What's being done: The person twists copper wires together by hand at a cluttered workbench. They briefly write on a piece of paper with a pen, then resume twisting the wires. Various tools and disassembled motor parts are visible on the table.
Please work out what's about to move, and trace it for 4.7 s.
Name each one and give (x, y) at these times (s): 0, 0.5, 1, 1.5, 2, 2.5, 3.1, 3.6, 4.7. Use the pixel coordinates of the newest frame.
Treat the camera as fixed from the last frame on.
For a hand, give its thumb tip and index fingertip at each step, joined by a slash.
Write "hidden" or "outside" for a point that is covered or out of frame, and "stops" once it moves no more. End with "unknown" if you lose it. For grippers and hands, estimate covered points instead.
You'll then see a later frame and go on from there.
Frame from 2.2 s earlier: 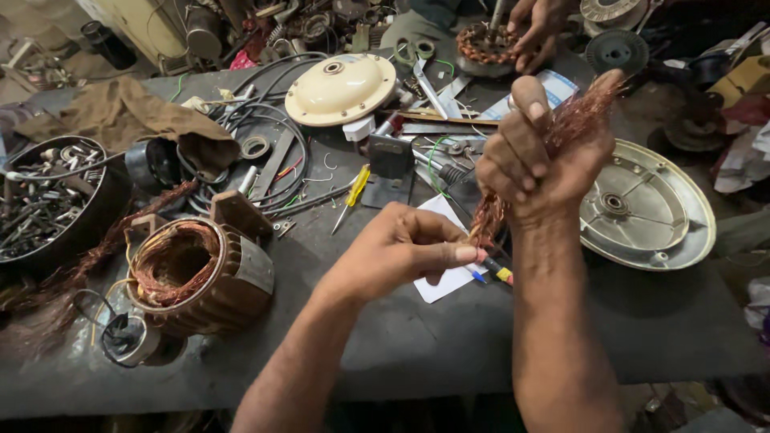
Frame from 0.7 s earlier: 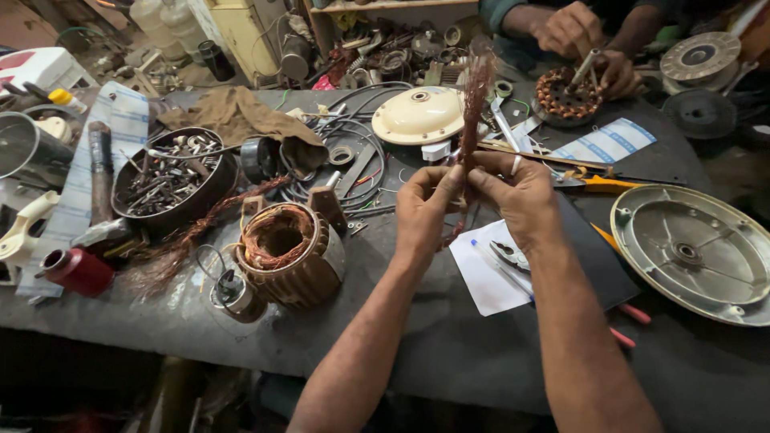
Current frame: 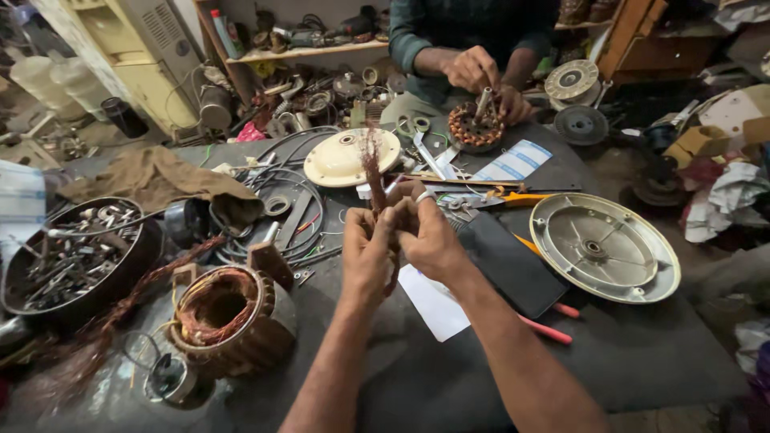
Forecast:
twisted copper wire bundle with yellow lead: (385, 216) (383, 215) (390, 217) (385, 220) (389, 220) (375, 214) (415, 214) (389, 212) (382, 217)
left hand: (382, 210)/(377, 222) (384, 211)/(379, 218) (386, 218)/(381, 213) (377, 218)/(374, 212) (383, 221)/(382, 216) (373, 214)/(369, 211) (395, 221)/(400, 218) (381, 215)/(384, 213) (364, 205)/(379, 212)
right hand: (390, 229)/(390, 199) (386, 229)/(395, 198) (388, 216)/(392, 199) (388, 220)/(400, 182) (423, 187)/(461, 161) (387, 215)/(389, 206) (425, 184)/(410, 197) (407, 204)/(407, 189) (400, 206)/(387, 182)

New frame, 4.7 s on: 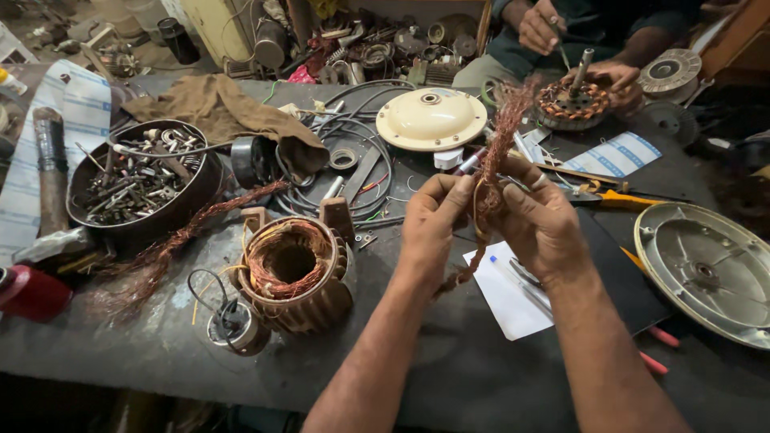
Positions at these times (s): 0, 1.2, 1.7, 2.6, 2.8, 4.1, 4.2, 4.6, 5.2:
twisted copper wire bundle with yellow lead: (484, 198) (478, 198) (491, 204) (493, 201) (490, 201) (489, 201) (486, 200) (465, 200) (483, 202)
left hand: (464, 181)/(477, 191) (477, 201)/(459, 205) (467, 194)/(475, 181) (484, 202)/(480, 175) (482, 201)/(480, 172) (484, 202)/(482, 170) (476, 196)/(476, 170) (444, 180)/(457, 171) (462, 182)/(476, 168)
right hand: (513, 189)/(499, 159) (504, 190)/(492, 162) (519, 181)/(509, 153) (503, 202)/(518, 181) (497, 201)/(499, 188) (495, 192)/(500, 189) (500, 191)/(502, 188) (513, 182)/(525, 167) (524, 177)/(510, 176)

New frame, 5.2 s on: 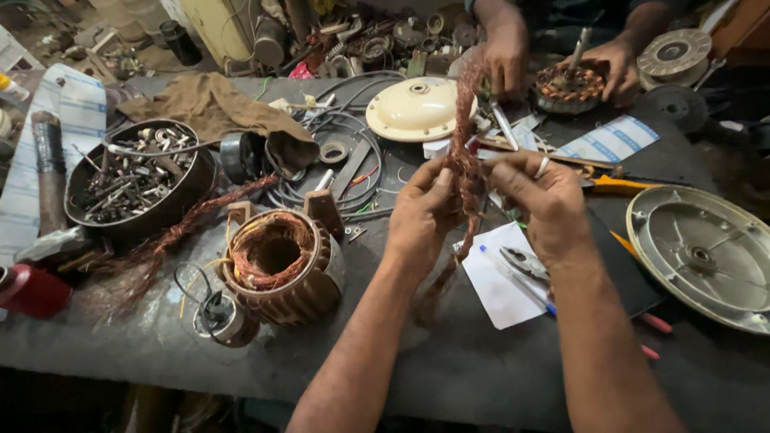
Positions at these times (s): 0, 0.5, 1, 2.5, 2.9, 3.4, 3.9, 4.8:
twisted copper wire bundle with yellow lead: (468, 190) (472, 186) (479, 178) (482, 182) (491, 191) (483, 193) (477, 201) (479, 200)
left hand: (446, 171)/(461, 157) (477, 184)/(464, 175) (485, 203)/(473, 161) (488, 208)/(476, 195) (485, 256)/(491, 212) (469, 249)/(477, 229) (480, 258)/(484, 262) (461, 169)/(483, 183)
right hand: (508, 164)/(494, 163) (493, 179)/(486, 177) (488, 177)/(480, 172) (496, 189)/(489, 185) (509, 179)/(502, 177) (500, 187)/(488, 182) (495, 194)/(483, 191) (495, 180)/(484, 198)

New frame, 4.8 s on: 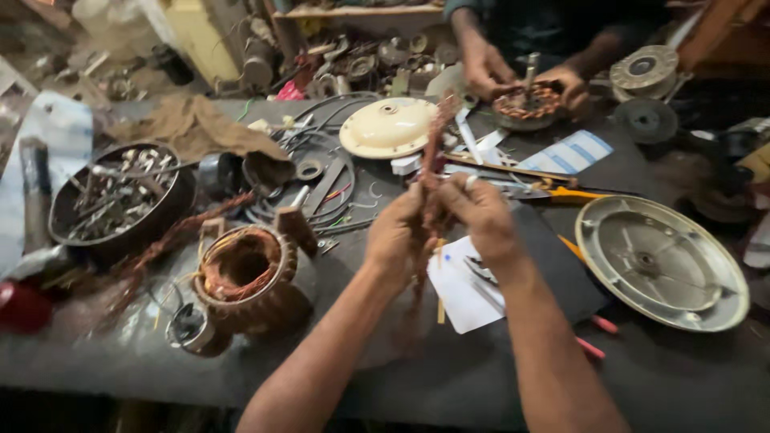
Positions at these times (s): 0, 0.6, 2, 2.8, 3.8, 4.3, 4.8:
twisted copper wire bundle with yellow lead: (430, 207) (413, 223) (395, 222) (394, 220) (398, 224) (411, 224) (415, 212)
left hand: (412, 179)/(432, 192) (396, 195)/(419, 203) (384, 183)/(403, 209) (388, 183)/(404, 201) (385, 186)/(410, 206) (391, 186)/(410, 200) (394, 179)/(417, 194)
right hand: (442, 188)/(434, 205) (428, 202)/(421, 211) (426, 209)/(419, 212) (420, 214)/(413, 213) (420, 210)/(413, 210) (432, 204)/(418, 204) (427, 198)/(426, 205)

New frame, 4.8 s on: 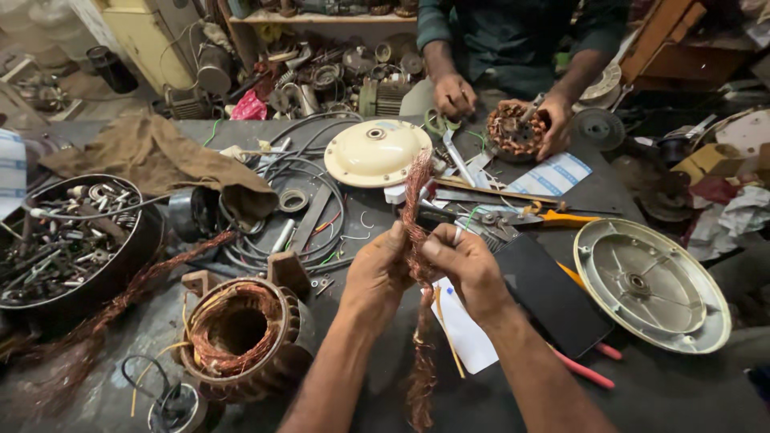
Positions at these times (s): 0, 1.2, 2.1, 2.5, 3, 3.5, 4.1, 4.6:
twisted copper wire bundle with yellow lead: (417, 259) (400, 269) (397, 268) (397, 268) (393, 266) (395, 267) (398, 267) (405, 266)
left hand: (392, 223)/(418, 238) (376, 223)/(400, 242) (380, 226)/(398, 252) (380, 229)/(401, 246) (378, 223)/(390, 256) (376, 223)/(391, 257) (378, 224)/(403, 240) (382, 227)/(405, 242)
right hand: (430, 244)/(428, 250) (437, 245)/(426, 246) (427, 258)/(416, 256) (423, 259)/(419, 261) (428, 256)/(422, 254) stops

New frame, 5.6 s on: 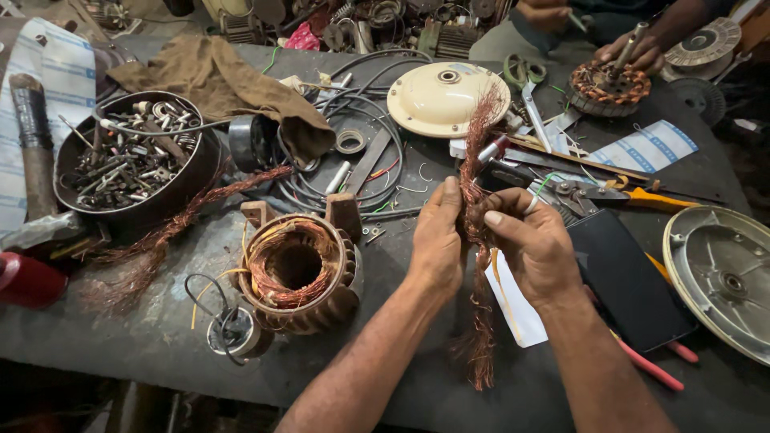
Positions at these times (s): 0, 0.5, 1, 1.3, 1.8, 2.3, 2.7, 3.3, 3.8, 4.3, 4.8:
twisted copper wire bundle with yellow lead: (475, 229) (468, 225) (468, 226) (459, 224) (470, 227) (475, 228) (474, 228) (473, 228) (476, 222) (484, 220) (469, 225)
left hand: (448, 181)/(474, 186) (450, 179)/(475, 196) (449, 179)/(475, 196) (445, 178)/(467, 203) (455, 177)/(476, 198) (451, 177)/(475, 195) (455, 181)/(482, 196) (453, 179)/(478, 193) (454, 177)/(473, 197) (468, 178)/(481, 196) (448, 174)/(469, 193)
right hand: (496, 216)/(491, 205) (490, 218)/(495, 197) (486, 219)/(491, 211) (495, 213)/(501, 209) (498, 214)/(500, 208) (498, 215)/(500, 211) (496, 207)/(502, 203) (491, 220)/(490, 200) (494, 216)/(498, 210) (527, 215)/(527, 212) (564, 250)/(553, 236)

